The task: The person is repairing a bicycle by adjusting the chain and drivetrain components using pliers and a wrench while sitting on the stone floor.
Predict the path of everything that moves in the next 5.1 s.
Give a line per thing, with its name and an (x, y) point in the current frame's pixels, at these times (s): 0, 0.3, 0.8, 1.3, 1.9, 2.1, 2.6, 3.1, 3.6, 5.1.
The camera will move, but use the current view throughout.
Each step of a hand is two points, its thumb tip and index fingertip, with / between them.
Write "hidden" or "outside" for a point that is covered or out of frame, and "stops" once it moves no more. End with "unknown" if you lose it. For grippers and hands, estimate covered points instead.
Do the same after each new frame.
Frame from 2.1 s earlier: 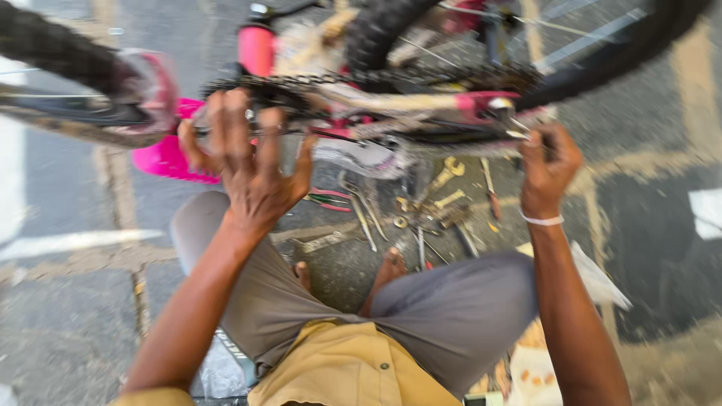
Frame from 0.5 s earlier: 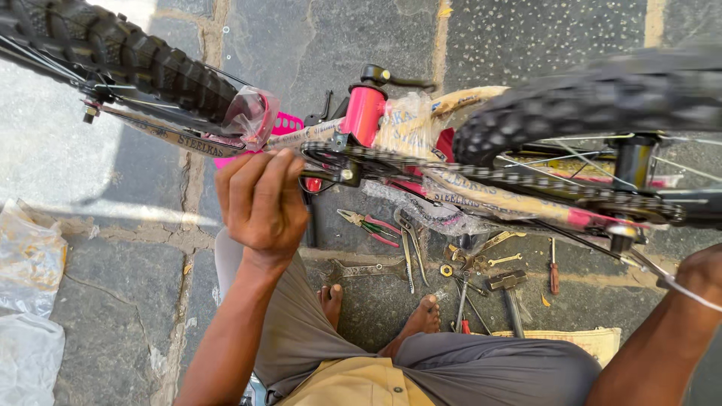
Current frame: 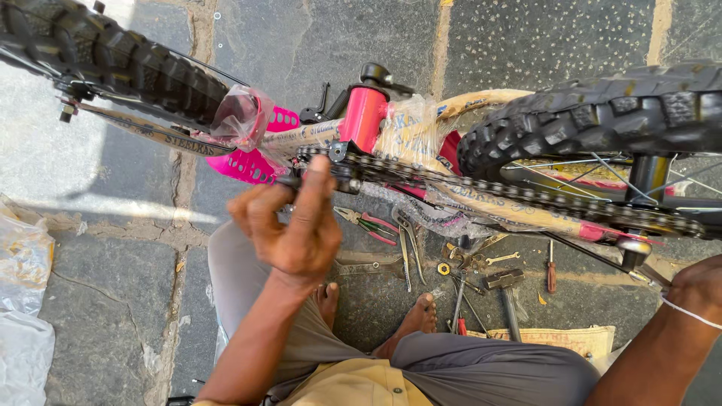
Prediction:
pink and tan bicycle: (397, 143) (401, 141) (398, 149) (398, 146) (406, 124) (405, 128) (438, 164) (423, 156) (409, 153) (404, 160)
black crank arm: (322, 184) (371, 191) (375, 206) (318, 192) (303, 187) stops
steel ring wrench: (666, 282) (666, 286) (661, 288) (659, 287) (661, 274) (654, 276) outside outside (687, 295) (696, 299)
left hand: (326, 184)/(315, 170) (388, 214)/(383, 198) (415, 262)/(417, 248) (324, 210)/(290, 183) (407, 247)/(420, 226) (399, 253)/(395, 228) (504, 228)/(507, 199) (519, 236)/(498, 200) (509, 232)/(487, 198) (503, 236)/(478, 207)
right hand: outside/(712, 248) outside/(714, 247) outside/(718, 241) outside/(718, 231) outside outside (656, 286)/(705, 276) (664, 279)/(693, 271) (672, 285)/(689, 287) (674, 284)/(696, 288)

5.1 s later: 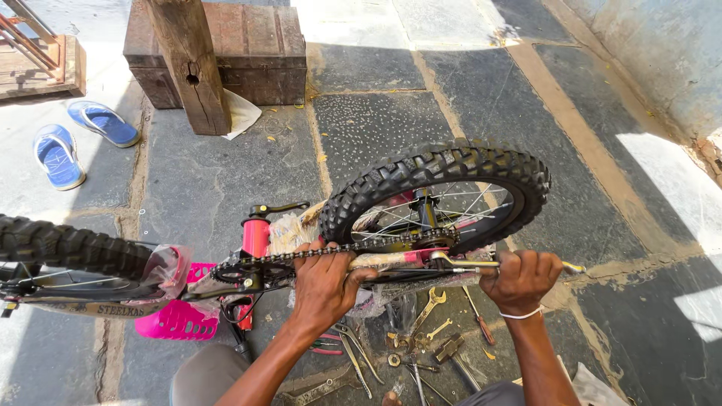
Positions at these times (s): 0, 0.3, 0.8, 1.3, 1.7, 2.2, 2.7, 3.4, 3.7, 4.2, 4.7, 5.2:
pink and tan bicycle: (291, 248) (292, 249) (290, 248) (299, 248) (295, 247) (292, 251) (307, 249) stops
black crank arm: (217, 293) (217, 293) (217, 293) (217, 293) (217, 293) (217, 293) (217, 293) (230, 290) (238, 295) (233, 289) stops
steel ring wrench: (508, 265) (504, 263) (500, 270) (496, 272) (496, 276) (488, 284) (520, 356) (539, 379) (537, 376) (539, 379) (553, 394) (530, 372)
left hand: (372, 272)/(352, 261) (373, 272)/(355, 262) (375, 272)/(357, 258) (377, 274)/(358, 262) (373, 276)/(355, 264) (370, 281)/(350, 270) (273, 295)/(259, 283) (229, 311)/(218, 300) (232, 314)/(221, 303) (259, 307)/(247, 286) (229, 315)/(202, 302) (343, 352)/(339, 328)
right hand: (488, 260)/(507, 259) (481, 262)/(503, 259) (485, 266)/(497, 267) (473, 273)/(491, 271) (473, 273)/(496, 276) (473, 281)/(490, 281) (522, 349)/(535, 375) (534, 369)/outside (534, 368)/(554, 405) (534, 367)/outside (540, 373)/(556, 401) (517, 365)/(536, 383)

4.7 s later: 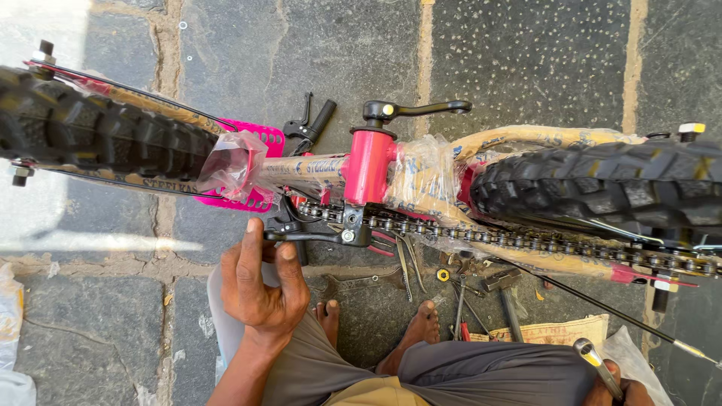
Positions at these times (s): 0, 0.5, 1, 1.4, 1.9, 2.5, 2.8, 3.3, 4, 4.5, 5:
pink and tan bicycle: (412, 175) (412, 175) (425, 158) (435, 161) (437, 164) (411, 167) (406, 166) (396, 161) (406, 176) (417, 150) (428, 158)
steel ring wrench: (607, 378) (602, 363) (479, 322) (409, 391) outside (397, 296) (394, 285) (384, 294) (367, 295) stops
pink-handled pliers: (378, 242) (378, 242) (378, 242) (378, 242) (378, 242) (378, 242) (378, 242) (378, 242) (421, 321) outside (548, 215)
left hand: (286, 241)/(252, 224) (414, 305)/(418, 279) (360, 224)/(357, 183) (359, 213)/(348, 189) (360, 223)/(350, 195) (342, 225)/(335, 200) (341, 224)/(334, 203) (328, 211)/(325, 187) (329, 226)/(324, 212) (323, 196)/(336, 176) (345, 186)/(355, 175)
right hand: (600, 353)/(601, 377) (588, 347)/(595, 365) (506, 284)/(505, 267) (478, 299)/(495, 286) (481, 306)/(500, 288) (396, 296)/(397, 305) (393, 284)/(392, 292) (374, 292)/(377, 290) (365, 244)/(364, 230) (499, 395)/(484, 349) (546, 257)/(537, 210)

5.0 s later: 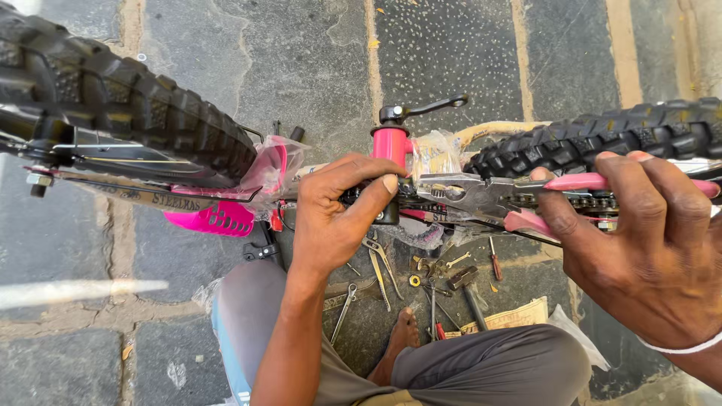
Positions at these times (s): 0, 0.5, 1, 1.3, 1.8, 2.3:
pink and tan bicycle: (423, 167) (425, 155) (427, 153) (427, 160) (429, 165) (426, 166)
pink-handled pliers: (525, 200) (505, 182) (512, 178) (512, 184) (500, 203) (501, 199)
left hand: (391, 181)/(398, 171) (398, 180)/(410, 171) (401, 179)/(411, 167) (401, 182)/(410, 170) (405, 200)/(412, 172) (404, 202)/(410, 171)
right hand: (549, 216)/(542, 181) (530, 206)/(550, 180) (564, 191)/(601, 185) (578, 200)/(610, 190) (539, 214)/(568, 196) (552, 208)/(590, 200)

